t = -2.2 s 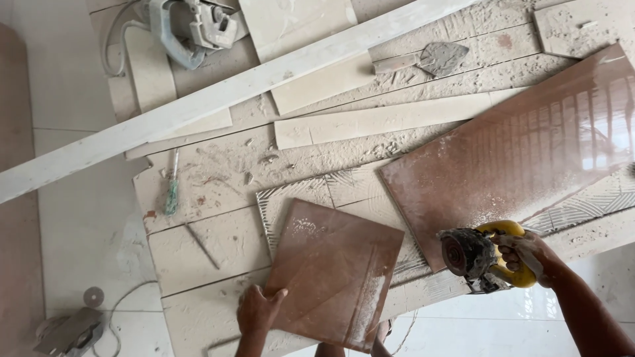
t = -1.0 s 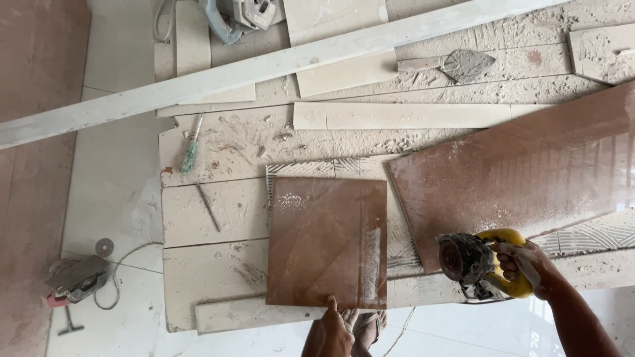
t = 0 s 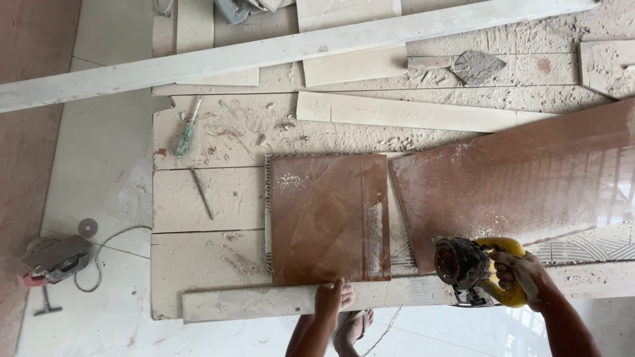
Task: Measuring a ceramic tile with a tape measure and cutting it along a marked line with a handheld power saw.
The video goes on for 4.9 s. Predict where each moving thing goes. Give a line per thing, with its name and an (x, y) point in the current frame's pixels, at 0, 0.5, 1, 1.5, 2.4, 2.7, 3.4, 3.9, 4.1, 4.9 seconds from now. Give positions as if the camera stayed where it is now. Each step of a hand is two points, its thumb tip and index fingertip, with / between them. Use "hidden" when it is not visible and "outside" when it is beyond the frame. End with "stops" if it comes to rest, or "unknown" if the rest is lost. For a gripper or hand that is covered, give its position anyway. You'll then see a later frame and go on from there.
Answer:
square brown ceramic tile: (330, 219) (330, 218) (329, 197) stops
yellow handheld power saw: (479, 271) (476, 269) (484, 269) (487, 269) (491, 269) (458, 222) (400, 132) stops
left hand: (338, 279)/(345, 285) (279, 222)/(254, 193) (266, 213)/(259, 203) (264, 203)/(259, 188) (271, 202)/(261, 183) (276, 207)/(267, 184) (279, 208)/(271, 187) stops
right hand: (495, 255)/(499, 262) (493, 254)/(488, 255) (504, 252)/(501, 259) unknown

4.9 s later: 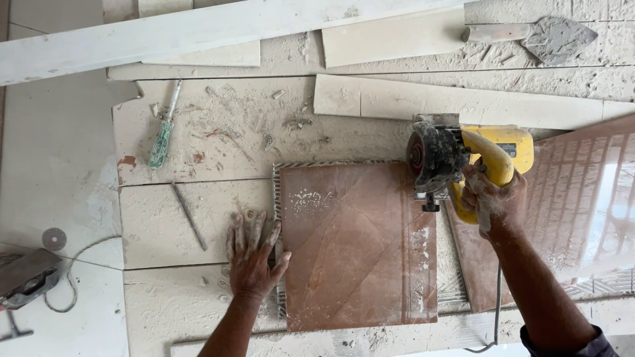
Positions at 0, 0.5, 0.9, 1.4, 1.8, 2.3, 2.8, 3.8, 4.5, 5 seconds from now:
left hand: (290, 255)/(276, 220) (291, 256)/(278, 221) (292, 256)/(279, 222) (296, 259)/(282, 224) (297, 262)/(283, 227) (300, 263)/(286, 228) (303, 263)/(288, 229) (305, 261)/(291, 228) stops
right hand: (466, 167)/(472, 170) (468, 165)/(472, 168) (468, 165)/(472, 167) (468, 167)/(475, 169) (469, 167)/(474, 168) (471, 168)/(472, 169) (473, 170)/(473, 170) (475, 170)/(474, 170) (475, 177)/(473, 173) (473, 175)/(474, 174)

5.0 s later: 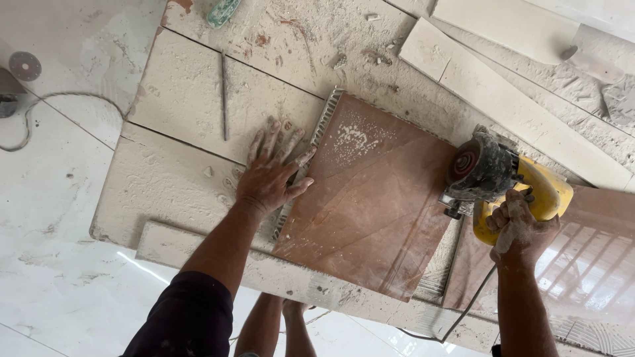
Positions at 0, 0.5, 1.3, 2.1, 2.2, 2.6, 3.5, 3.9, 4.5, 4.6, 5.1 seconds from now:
yellow handheld power saw: (505, 183) (503, 185) (501, 191) (499, 193) (499, 193) (500, 196) (496, 204) stops
left hand: (312, 183)/(313, 146) (311, 183)/(313, 146) (312, 183)/(314, 144) (313, 182)/(314, 145) (313, 181)/(314, 145) (314, 181)/(315, 144) (314, 180)/(315, 144) (315, 180)/(316, 145) (315, 179)/(317, 142) (315, 179)/(317, 142) (315, 234)/(317, 185)
right hand: (512, 194)/(514, 194) (510, 199)/(511, 197) (507, 202)/(513, 205) (507, 213)/(506, 204) (508, 212)/(507, 204) (508, 208)/(512, 210) (504, 221)/(502, 214) (503, 222)/(502, 218) (500, 222)/(501, 219) (498, 221)/(500, 219) (500, 217)/(503, 215)

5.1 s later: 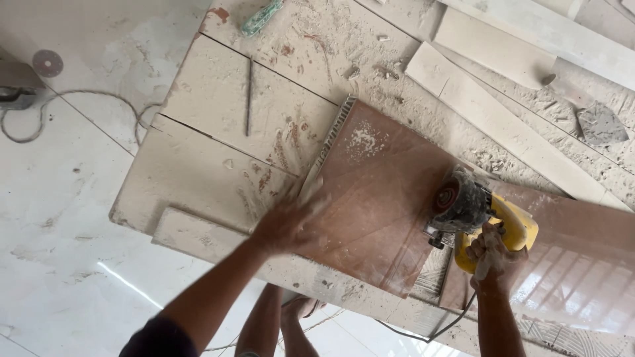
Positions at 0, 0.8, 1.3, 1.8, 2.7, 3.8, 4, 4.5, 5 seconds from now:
yellow handheld power saw: (480, 216) (480, 221) (478, 221) (476, 222) (474, 227) (472, 231) stops
left hand: (320, 236)/(325, 191) (313, 263)/(322, 209) (314, 263)/(322, 208) (314, 262)/(322, 207) (315, 261)/(324, 208) (313, 257)/(326, 208) (315, 258)/(330, 208) stops
right hand: (487, 229)/(489, 226) (485, 230)/(484, 230) (484, 231)/(484, 229) (483, 233)/(483, 230) (482, 239)/(482, 233) (481, 240)/(483, 238) stops

